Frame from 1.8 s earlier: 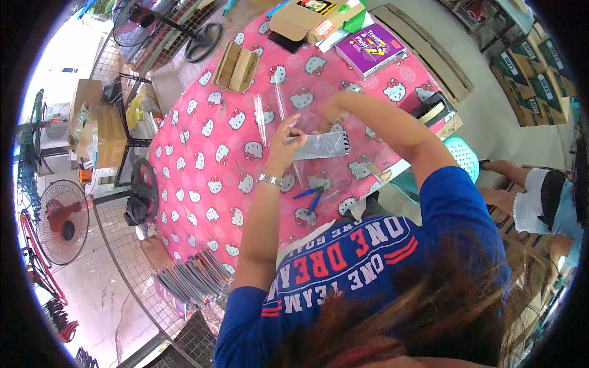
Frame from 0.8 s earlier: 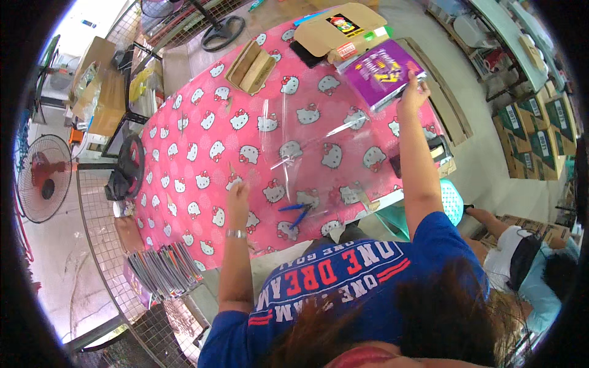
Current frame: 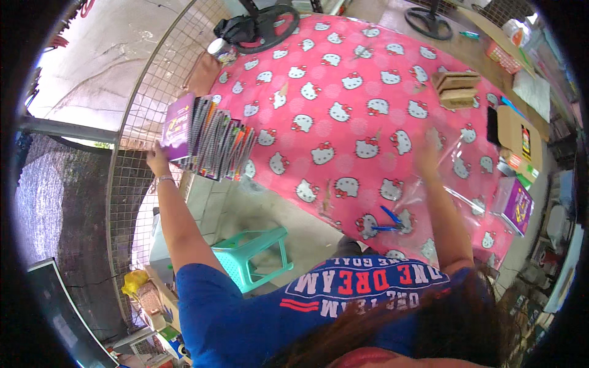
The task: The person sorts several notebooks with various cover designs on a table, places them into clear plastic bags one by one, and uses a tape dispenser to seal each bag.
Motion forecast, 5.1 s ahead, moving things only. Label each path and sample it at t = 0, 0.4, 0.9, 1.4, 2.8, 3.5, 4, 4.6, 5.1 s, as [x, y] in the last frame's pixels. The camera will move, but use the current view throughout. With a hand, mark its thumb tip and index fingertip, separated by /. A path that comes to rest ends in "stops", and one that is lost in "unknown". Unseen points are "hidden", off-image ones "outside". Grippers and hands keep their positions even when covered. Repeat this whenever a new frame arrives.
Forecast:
stack of spiral notebooks with purple and blue covers: [181, 127] [196, 128] [213, 161] [384, 206] [436, 228] [453, 191] [456, 188] stops
clear plastic wrapping sheet: [444, 184] [444, 184] [444, 184] [444, 184] [444, 184] [444, 184] [444, 184] [431, 206] [446, 200]
left hand: [153, 139]/[150, 142] [172, 141]/[178, 143] [189, 177]/[203, 166] [361, 181]/[369, 188] [420, 226]/[438, 207] [420, 164]/[428, 156] [438, 173]/[436, 160] [382, 228]/[392, 213] [424, 189]/[426, 187]
right hand: [418, 147]/[422, 133] [212, 128]/[224, 120] [224, 168]/[229, 147] [416, 224]/[410, 211] [452, 243]/[469, 231] [480, 202]/[470, 210] [476, 196]/[472, 207] [424, 227]/[428, 220] [473, 235]/[479, 225]

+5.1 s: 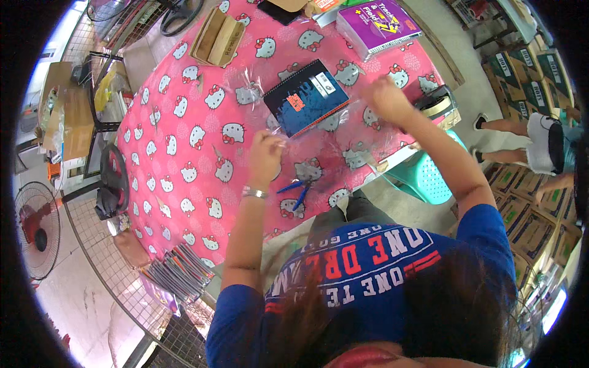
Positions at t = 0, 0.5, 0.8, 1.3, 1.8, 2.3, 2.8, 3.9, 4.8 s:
clear plastic wrapping sheet: [313, 115] [306, 103] [303, 104] [293, 95] [299, 96] [301, 97] [304, 96] [306, 96] [300, 99]
left hand: [279, 146]/[279, 141] [335, 144]/[325, 118] [335, 144]/[322, 118] [332, 134]/[319, 112] [286, 91]/[280, 77] [293, 108]/[286, 84] [295, 102]/[288, 91] [312, 128]/[293, 96] [274, 87]/[261, 87]
right hand: [364, 105]/[356, 93] [341, 71]/[338, 66] [325, 62]/[325, 64] [278, 57]/[274, 51] [305, 90]/[292, 81] [300, 95]/[296, 92] [314, 138]/[316, 119] [372, 116]/[373, 117] [311, 135]/[316, 125]

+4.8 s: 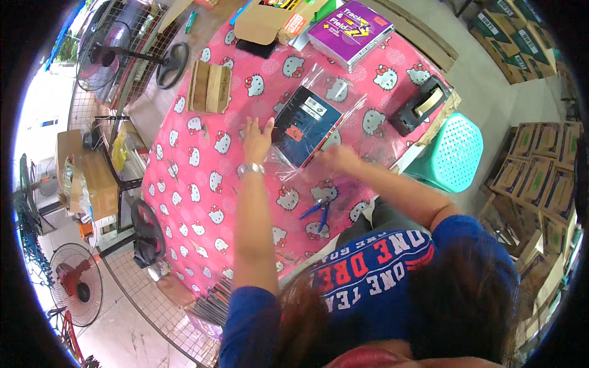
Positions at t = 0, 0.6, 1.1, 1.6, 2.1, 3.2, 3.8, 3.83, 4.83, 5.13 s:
stack of spiral notebooks with purple and blue covers: [305, 126] [317, 140] [319, 142] [308, 138] [318, 137] [312, 142] [320, 138] [320, 141] [312, 133] [311, 136]
clear plastic wrapping sheet: [307, 123] [313, 131] [315, 136] [308, 132] [318, 127] [305, 132] [317, 129] stops
black tape dispenser: [420, 106] [420, 106] [420, 106] [420, 106] [420, 106] [420, 106] [420, 106] [420, 106] [421, 95] [418, 89]
left hand: [279, 120]/[268, 121] [279, 117]/[276, 125] [299, 166]/[283, 139] [276, 155]/[273, 136] [319, 161]/[310, 142] [328, 168]/[325, 139] [300, 128]/[302, 107] [299, 132]/[300, 107] [296, 134]/[291, 117] [295, 129]/[294, 121]
right hand: [323, 157]/[327, 145] [332, 122]/[341, 117] [351, 145]/[344, 126] [329, 178]/[311, 149] [379, 127]/[381, 115] [326, 126]/[334, 113] [325, 123]/[321, 86] [324, 134]/[317, 93] [448, 80]/[432, 77] [431, 104]/[429, 109]

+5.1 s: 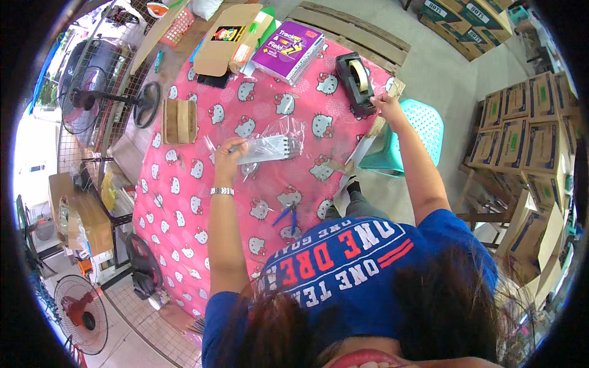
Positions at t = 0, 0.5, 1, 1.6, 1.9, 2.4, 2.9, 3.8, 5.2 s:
stack of spiral notebooks with purple and blue covers: [263, 149] [266, 151] [269, 146] [277, 171] [275, 174] [274, 173] [267, 176] [280, 168] [273, 172]
clear plastic wrapping sheet: [267, 144] [264, 144] [267, 145] [274, 164] [268, 166] [264, 164] [262, 164] [276, 161] [266, 164]
left hand: [248, 146]/[246, 139] [250, 142]/[248, 136] [230, 148]/[228, 141] [270, 186]/[259, 169] [239, 181]/[229, 171] [259, 187]/[244, 176] [245, 139]/[240, 131] [303, 189]/[284, 168] [291, 192]/[280, 174]
right hand: [374, 94]/[374, 100] [322, 118]/[322, 120] [263, 135]/[262, 117] [306, 173]/[286, 141] [287, 150]/[282, 132] [296, 153]/[295, 154] [295, 175]/[289, 166] [377, 95]/[378, 97] [286, 153]/[291, 136]

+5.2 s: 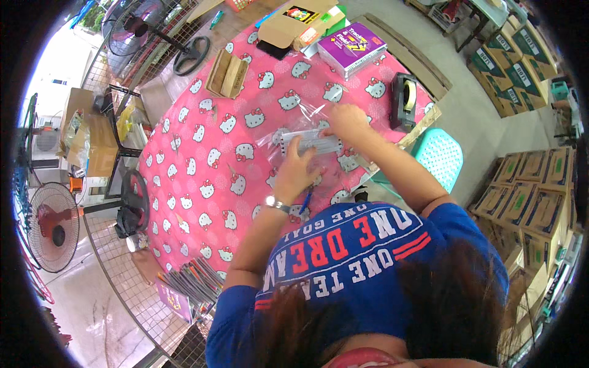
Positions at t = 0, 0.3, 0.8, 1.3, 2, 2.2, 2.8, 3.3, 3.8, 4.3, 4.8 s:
stack of spiral notebooks with purple and blue covers: [311, 143] [311, 141] [298, 141] [307, 141] [312, 146] [309, 143] [355, 38] [362, 34] [357, 39] stops
stack of spiral notebooks with purple and blue covers: hidden hidden hidden hidden [173, 297] [173, 297] [173, 297] [173, 297] [176, 297] [197, 309] [189, 310]
clear plastic wrapping sheet: [306, 133] [308, 136] [297, 138] [306, 140] [311, 145] [308, 142] [353, 43] [362, 37] [357, 42] stops
left hand: [320, 168]/[315, 148] [303, 147]/[302, 121] [303, 147]/[300, 142] [302, 139]/[294, 133] [301, 134]/[295, 122] [275, 138]/[279, 137] [201, 178]/[201, 169] [164, 312]/[163, 317] [171, 308]/[184, 305] [194, 320]/[197, 311] [191, 329]/[192, 321]
right hand: [325, 132]/[334, 119] [312, 134]/[309, 126] [314, 142]/[312, 117] [413, 119]/[411, 122] [317, 133]/[324, 127] [346, 143]/[340, 127] [376, 30]/[389, 43] [314, 51]/[330, 34] [183, 291]/[185, 280] [193, 301]/[192, 290] [195, 308]/[188, 292]

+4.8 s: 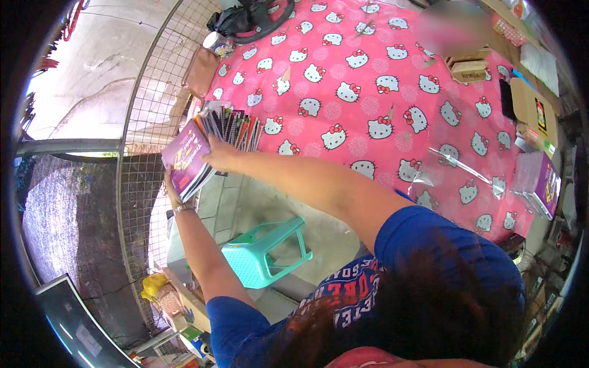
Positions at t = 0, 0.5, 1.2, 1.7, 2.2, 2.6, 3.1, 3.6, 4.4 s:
stack of spiral notebooks with purple and blue covers: [190, 160] [240, 192] [465, 200] [452, 198] [470, 186] [462, 167] stops
clear plastic wrapping sheet: [465, 170] [465, 170] [465, 170] [465, 170] [465, 170] [465, 170] [457, 188] [449, 191] [447, 187]
blue-handled pliers: [403, 195] [403, 195] [403, 195] [403, 195] [403, 195] [403, 195] [403, 195] [388, 205] [405, 198]
left hand: [168, 175]/[177, 167] [194, 189]/[215, 157] [439, 197]/[447, 161] [426, 201]/[436, 181] [437, 183]/[447, 163] [462, 148]/[456, 143] [451, 165]/[450, 151] [384, 214]/[388, 192] [408, 207]/[405, 193]
right hand: [199, 167]/[209, 143] [259, 183]/[219, 207] [451, 216]/[472, 195] [446, 221]/[473, 197] [474, 199]/[494, 195] [479, 178]/[469, 194] [423, 218]/[428, 210] [410, 217]/[413, 210] [406, 212]/[409, 204]

